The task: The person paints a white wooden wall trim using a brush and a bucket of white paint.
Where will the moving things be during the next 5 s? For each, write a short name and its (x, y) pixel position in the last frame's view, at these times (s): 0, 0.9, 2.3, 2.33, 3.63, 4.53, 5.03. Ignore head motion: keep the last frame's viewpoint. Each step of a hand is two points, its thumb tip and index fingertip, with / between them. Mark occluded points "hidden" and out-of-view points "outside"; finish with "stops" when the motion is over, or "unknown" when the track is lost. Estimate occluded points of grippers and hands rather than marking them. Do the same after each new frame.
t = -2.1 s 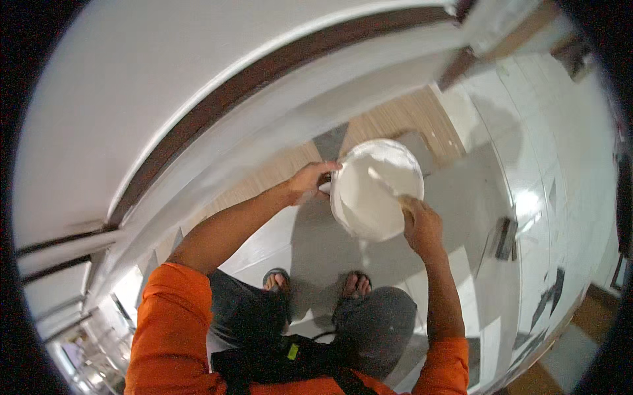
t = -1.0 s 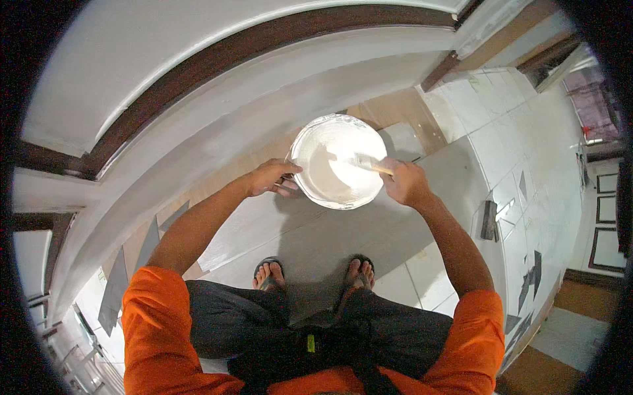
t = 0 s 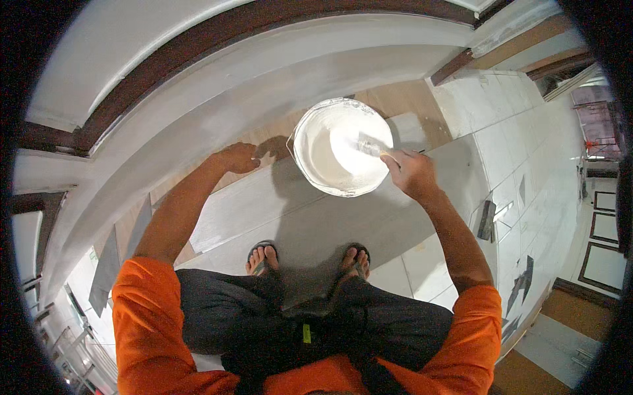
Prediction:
paintbrush with orange-tipped wooden handle: (374, 147) (424, 160) (406, 60) (402, 59) (380, 58) (232, 107) (217, 127)
left hand: (256, 166)/(254, 157) (271, 163)/(269, 154) (273, 172)/(265, 165) (272, 172)/(264, 165) (255, 174)/(248, 170) (254, 194)/(253, 183) (248, 203)/(245, 191)
right hand: (385, 157)/(391, 156) (436, 166)/(427, 178) (400, 81)/(403, 71) (397, 82)/(402, 72) (370, 78)/(380, 65) (243, 146)/(237, 112) (241, 158)/(222, 133)

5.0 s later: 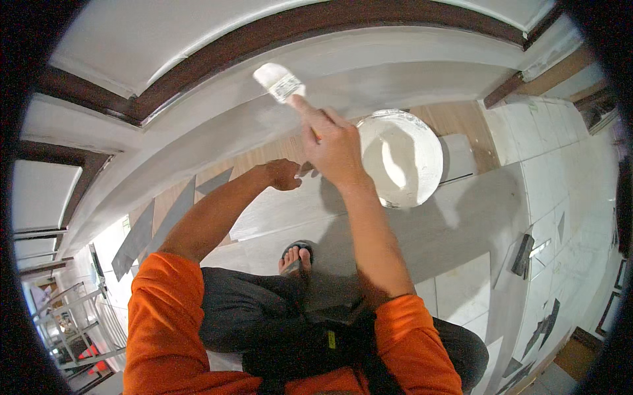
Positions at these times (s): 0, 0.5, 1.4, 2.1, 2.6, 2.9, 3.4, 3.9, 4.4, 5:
white paint bucket: (396, 158) (396, 158) (396, 158) (396, 158) (401, 156) (394, 161) (409, 161) (413, 161) (390, 167) (351, 178)
paintbrush with orange-tipped wooden handle: (291, 94) (289, 98) (394, 70) (365, 90) (453, 91) (440, 126) (429, 174) (432, 167) (489, 145) (423, 136)
left hand: (299, 184)/(298, 174) (296, 182)/(292, 174) (318, 172)/(316, 164) (342, 178)/(342, 168) (387, 157)/(388, 160) (356, 177)/(360, 178) (356, 196)/(362, 192) (354, 189)/(361, 185) (402, 200)/(398, 192) (363, 218)/(362, 207)
right hand: (307, 127)/(295, 100) (313, 126)/(304, 101) (406, 97)/(405, 87) (385, 116)/(382, 97) (451, 115)/(450, 106) (435, 153)/(436, 144) (435, 196)/(434, 183) (435, 189)/(435, 177) (482, 163)/(484, 150) (437, 163)/(434, 152)

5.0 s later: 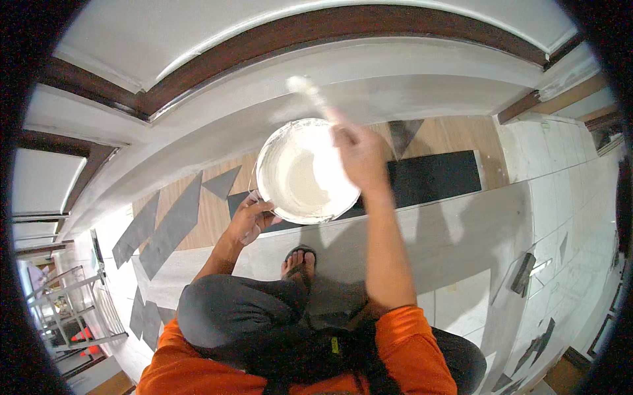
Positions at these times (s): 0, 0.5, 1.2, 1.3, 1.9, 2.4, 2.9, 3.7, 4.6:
white paint bucket: (308, 171) (306, 175) (312, 169) (309, 169) (307, 169) (311, 170) (327, 163) (342, 163) (320, 166)
paintbrush with orange-tipped wooden handle: (316, 101) (338, 100) (401, 99) (367, 99) (384, 95) (331, 96) (396, 91) (454, 88) (353, 103)
left hand: (272, 202)/(275, 191) (269, 205)/(272, 196) (270, 199)/(276, 191) (269, 200)/(274, 191) (264, 201)/(270, 191) (268, 201)/(273, 191) (290, 191)/(295, 183) (314, 190)/(317, 183) (291, 190)/(296, 183)
right hand: (338, 132)/(338, 121) (336, 130)/(344, 106) (394, 127)/(402, 112) (357, 134)/(366, 113) (386, 126)/(388, 112) (351, 111)/(351, 98) (414, 110)/(413, 101) (455, 113)/(460, 99) (362, 137)/(365, 109)

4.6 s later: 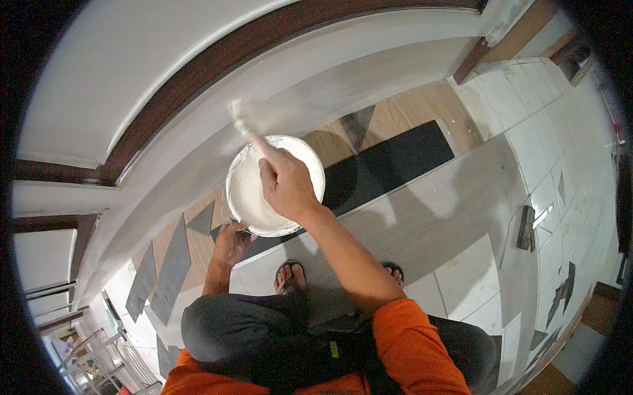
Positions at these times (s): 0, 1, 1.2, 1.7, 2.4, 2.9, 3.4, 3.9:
white paint bucket: (269, 188) (257, 200) (257, 204) (250, 206) (258, 204) stops
paintbrush with orange-tipped wooden handle: (248, 133) (273, 200) (273, 204) (262, 199) (280, 202) (286, 195) (288, 193) (285, 200)
left hand: (240, 221)/(245, 213) (231, 227)/(232, 216) (232, 230)/(233, 218) (227, 234)/(229, 221) (232, 238)/(233, 223) stops
right hand: (267, 161)/(262, 133) (283, 198)/(285, 196) (277, 203)/(281, 202) (273, 199)/(277, 189) (301, 209)/(304, 199) (306, 203)/(309, 194) (309, 198)/(309, 193) (309, 204)/(306, 207)

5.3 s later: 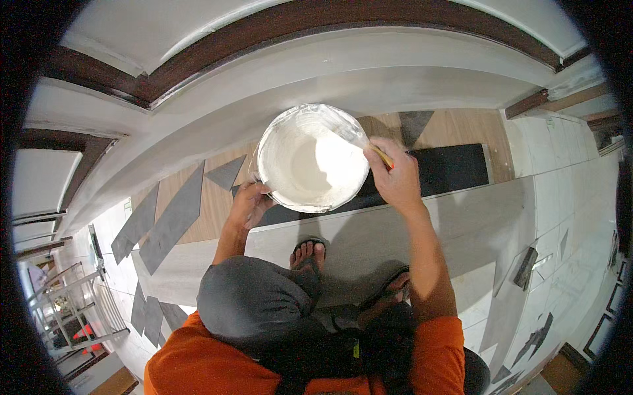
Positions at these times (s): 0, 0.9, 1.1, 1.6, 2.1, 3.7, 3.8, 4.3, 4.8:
white paint bucket: (313, 158) (316, 166) (315, 168) (312, 168) (324, 166) (345, 163) (346, 162) (354, 162) (355, 162)
paintbrush with orange-tipped wooden handle: (360, 141) (360, 90) (315, 103) (322, 98) (487, 100) (529, 111) (496, 92) (519, 101) (455, 105)
left hand: (266, 185)/(272, 172) (269, 189)/(273, 176) (268, 190)/(272, 179) (268, 189)/(273, 178) (275, 188)/(282, 173) (304, 184)/(308, 169) (306, 186)/(308, 166) (316, 185)/(317, 169) (318, 182)/(320, 169)
right hand: (368, 150)/(370, 142) (365, 113)/(369, 106) (337, 120)/(339, 111) (346, 114)/(350, 106) (475, 115)/(482, 111) (519, 120)/(521, 114) (490, 112)/(494, 103) (523, 120)/(524, 113) (456, 128)/(459, 112)

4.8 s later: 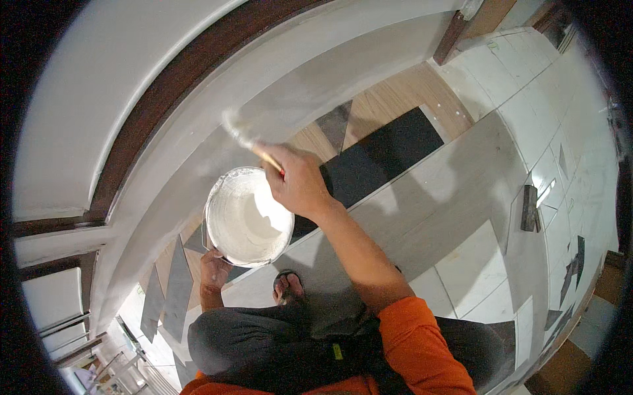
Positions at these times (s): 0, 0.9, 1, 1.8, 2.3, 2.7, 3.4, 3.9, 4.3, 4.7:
white paint bucket: (249, 216) (249, 216) (248, 217) (254, 210) (255, 211) (274, 202) (283, 222) (270, 217) (264, 204) (273, 195)
paintbrush with orange-tipped wooden handle: (250, 144) (365, 65) (342, 68) (386, 60) (280, 140) (311, 190) (312, 214) (306, 211) (307, 193) (317, 183)
left hand: (217, 252)/(224, 236) (219, 250)/(224, 235) (217, 250)/(223, 236) (221, 245)/(228, 230) (210, 243)/(214, 229) (221, 212)/(228, 212) (242, 228)/(250, 214) (230, 225)/(238, 215) (223, 219)/(233, 211) (227, 215)/(236, 209)
right hand: (265, 167)/(262, 146) (356, 89)/(370, 73) (338, 94)/(352, 76) (382, 80)/(390, 69) (308, 158)/(304, 139) (338, 199)/(330, 178) (332, 221)/(322, 213) (329, 214)/(326, 202) (332, 200)/(331, 185) (345, 192)/(342, 175)

